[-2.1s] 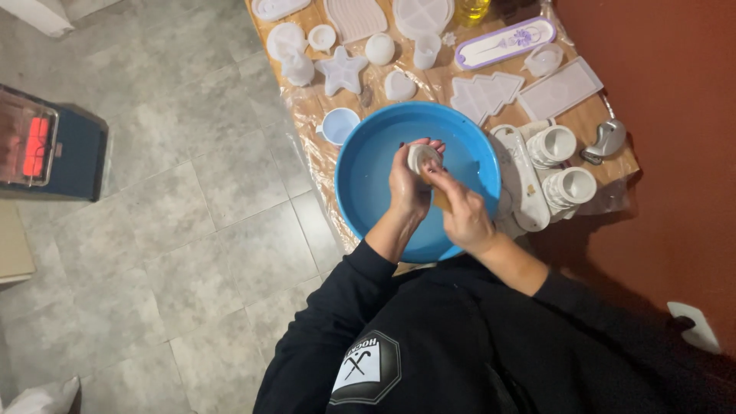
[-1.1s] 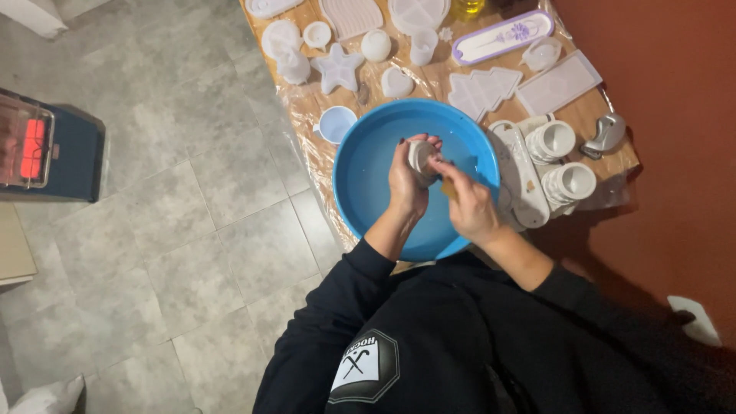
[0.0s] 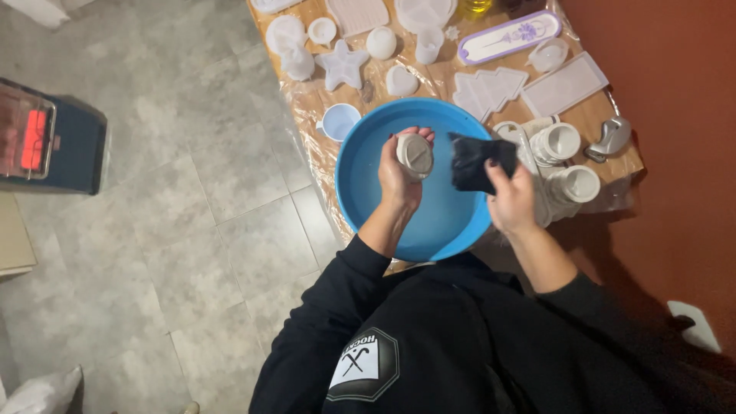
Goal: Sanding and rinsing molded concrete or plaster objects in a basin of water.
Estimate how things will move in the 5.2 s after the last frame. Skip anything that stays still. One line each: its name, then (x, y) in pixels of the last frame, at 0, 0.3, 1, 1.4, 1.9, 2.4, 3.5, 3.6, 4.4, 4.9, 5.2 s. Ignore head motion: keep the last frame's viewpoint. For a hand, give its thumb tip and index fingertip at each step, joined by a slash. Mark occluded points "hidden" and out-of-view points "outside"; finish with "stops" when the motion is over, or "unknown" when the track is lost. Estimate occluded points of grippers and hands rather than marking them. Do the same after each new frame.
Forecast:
black and yellow sandpaper sheet: (481, 163) (480, 160) (448, 145) (428, 153) (423, 173) (431, 180) hidden hidden hidden hidden hidden
left hand: (391, 136)/(416, 130) (387, 135)/(410, 132) (414, 146)/(405, 135) (388, 143)/(405, 136) (392, 137)/(414, 138) (397, 142)/(417, 141) (394, 145)/(412, 141) (392, 144)/(411, 140) (394, 144)/(414, 140) (398, 148)/(418, 143) (400, 145)/(420, 140)
right hand: (484, 165)/(479, 152) (492, 159)/(486, 143) (467, 162)/(465, 155) (439, 169)/(438, 148) (427, 207)/(411, 174) (432, 191)/(418, 167) (440, 178)/(424, 163) (438, 179)/(422, 164) (440, 180)/(425, 165) (443, 176)/(427, 159) (440, 174)/(423, 156)

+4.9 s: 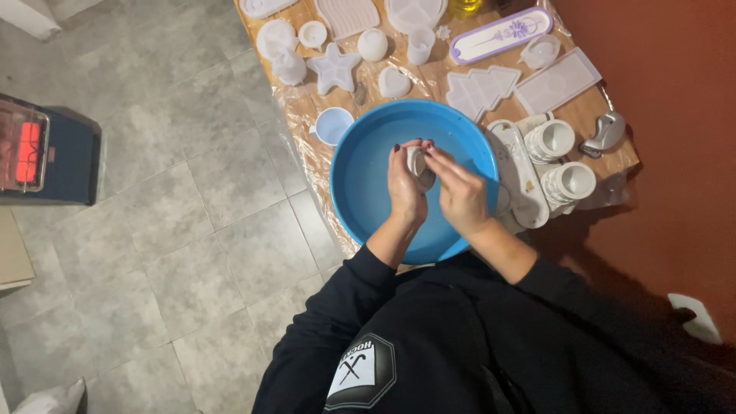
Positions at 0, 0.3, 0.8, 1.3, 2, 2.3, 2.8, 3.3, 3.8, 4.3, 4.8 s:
round white plaster lid: (419, 162) (415, 158) (414, 155) (413, 157) (412, 154) (410, 152) (412, 159) (413, 157) (411, 157) (405, 154) hidden
black and yellow sandpaper sheet: hidden hidden hidden (448, 152) (437, 161) (437, 158) (444, 161) (441, 167) (435, 170) (470, 167) (501, 165)
left hand: (396, 148)/(417, 143) (398, 145)/(418, 139) (399, 146)/(418, 140) (395, 140)/(414, 135) (393, 137)/(416, 135) (394, 139)/(419, 134) (395, 143)/(417, 139) (394, 144)/(412, 138) (391, 144)/(410, 138) (382, 130)/(406, 131) (418, 176)/(425, 152)
right hand: (442, 176)/(425, 159) (438, 174)/(420, 156) (439, 173)/(423, 156) (440, 174)/(426, 156) (438, 189)/(417, 173) (435, 186)/(414, 172) (436, 183)/(421, 168) (436, 183)/(419, 166) (435, 186)/(419, 171) (454, 170)/(441, 162) (508, 155)/(509, 140)

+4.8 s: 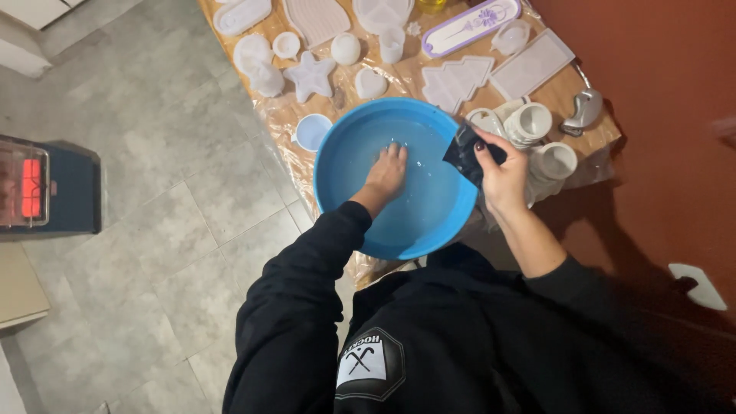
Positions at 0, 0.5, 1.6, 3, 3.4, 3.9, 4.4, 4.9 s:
round white plaster lid: hidden hidden (388, 158) (397, 173) (395, 163) (394, 169) stops
black and yellow sandpaper sheet: (470, 155) (469, 160) (459, 156) stops
left hand: (398, 173)/(403, 149) (402, 161)/(397, 148) (388, 154)/(394, 150) (399, 161)/(396, 148) (378, 164)/(379, 142) (411, 174)/(388, 148) (384, 157)/(411, 151) (373, 150)/(412, 140)
right hand: (476, 145)/(476, 130) (474, 147)/(470, 135) (463, 145)/(456, 135) (455, 143)/(445, 134) (458, 142)/(448, 134) stops

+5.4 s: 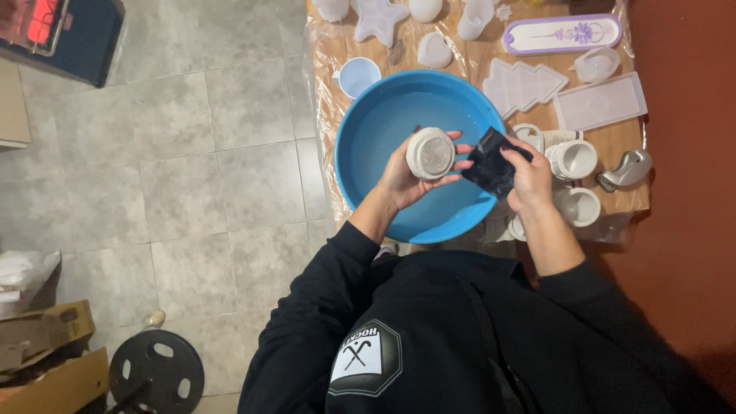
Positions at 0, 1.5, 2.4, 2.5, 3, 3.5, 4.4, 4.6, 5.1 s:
round white plaster lid: (430, 154) (400, 154) (437, 158) (433, 154) (432, 159) (434, 156) (433, 163) stops
black and yellow sandpaper sheet: (493, 163) (449, 144) (462, 149) (457, 148) (453, 159) (454, 172) (461, 185) (464, 173) (470, 167)
left hand: (417, 125)/(460, 133) (384, 130)/(409, 129) (426, 135)/(447, 133) (418, 128)/(444, 131) (422, 124)/(457, 133) (423, 127)/(454, 136) (426, 136)/(449, 142) (425, 132)/(449, 138) (433, 138)/(452, 144)
right hand: (503, 150)/(500, 137) (448, 142)/(450, 140) (479, 137)/(470, 136) (465, 155)/(463, 142) (454, 183)/(452, 158) (452, 186)/(449, 156) (461, 194)/(442, 173) (460, 190)/(441, 169) (467, 189)/(446, 169)

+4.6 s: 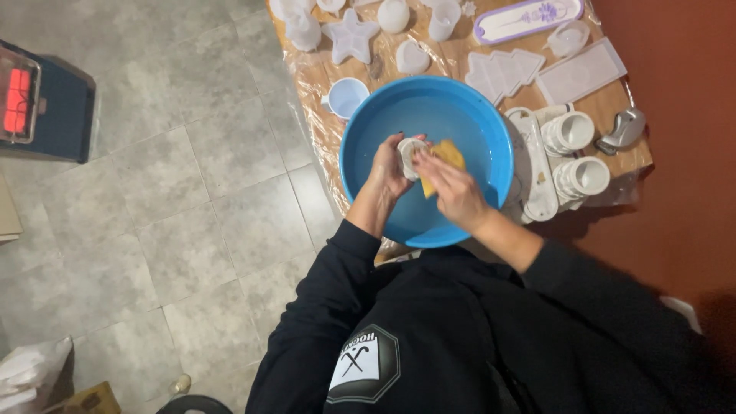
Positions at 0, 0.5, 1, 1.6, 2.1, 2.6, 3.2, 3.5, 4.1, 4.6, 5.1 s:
black and yellow sandpaper sheet: (440, 164) (445, 158) (447, 158) (447, 159) (446, 159) (451, 168) (447, 162) (450, 161) (452, 168) (448, 162) (491, 158)
left hand: (401, 135)/(424, 136) (409, 139)/(428, 141) (411, 142)/(431, 146) (407, 140)/(429, 141) (408, 144)/(426, 144) (411, 148)/(433, 151) (405, 143)/(425, 144) (405, 141)/(427, 144) (406, 141)/(430, 144) (408, 144)/(426, 146) (402, 143)/(434, 133)
right hand: (441, 181)/(418, 165) (448, 180)/(422, 164) (447, 178)/(425, 160) (447, 181)/(423, 165) (446, 180)/(422, 163) (450, 185)/(425, 166) (443, 180)/(423, 164) (445, 183)/(425, 167) (444, 186)/(424, 171) (446, 183)/(424, 168) (502, 144)/(499, 131)

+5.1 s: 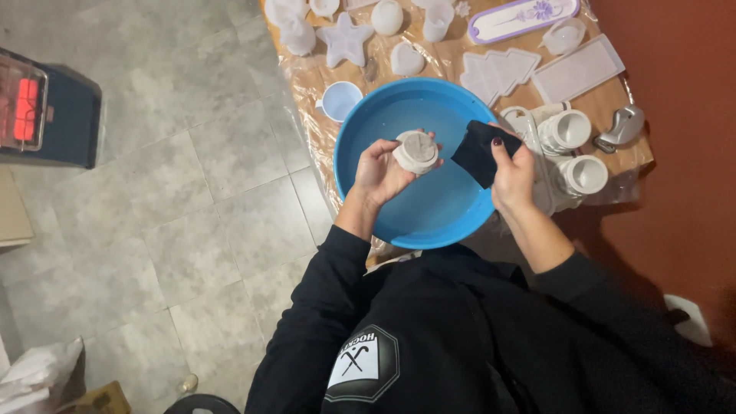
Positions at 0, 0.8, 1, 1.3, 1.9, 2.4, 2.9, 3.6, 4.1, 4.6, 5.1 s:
black and yellow sandpaper sheet: (484, 153) (429, 172) (431, 174) (436, 171) (434, 170) (438, 169) (441, 168) (439, 160) (433, 159) (443, 163) (443, 166)
right hand: (495, 138)/(492, 126) (437, 181)/(417, 162) (436, 181)/(418, 164) (437, 180)/(420, 163) (438, 185)/(420, 164) (437, 183)/(420, 163) (439, 184)/(421, 166) (435, 178)/(417, 158) (437, 173)/(420, 156) (440, 181)/(422, 163) (442, 181)/(423, 167)

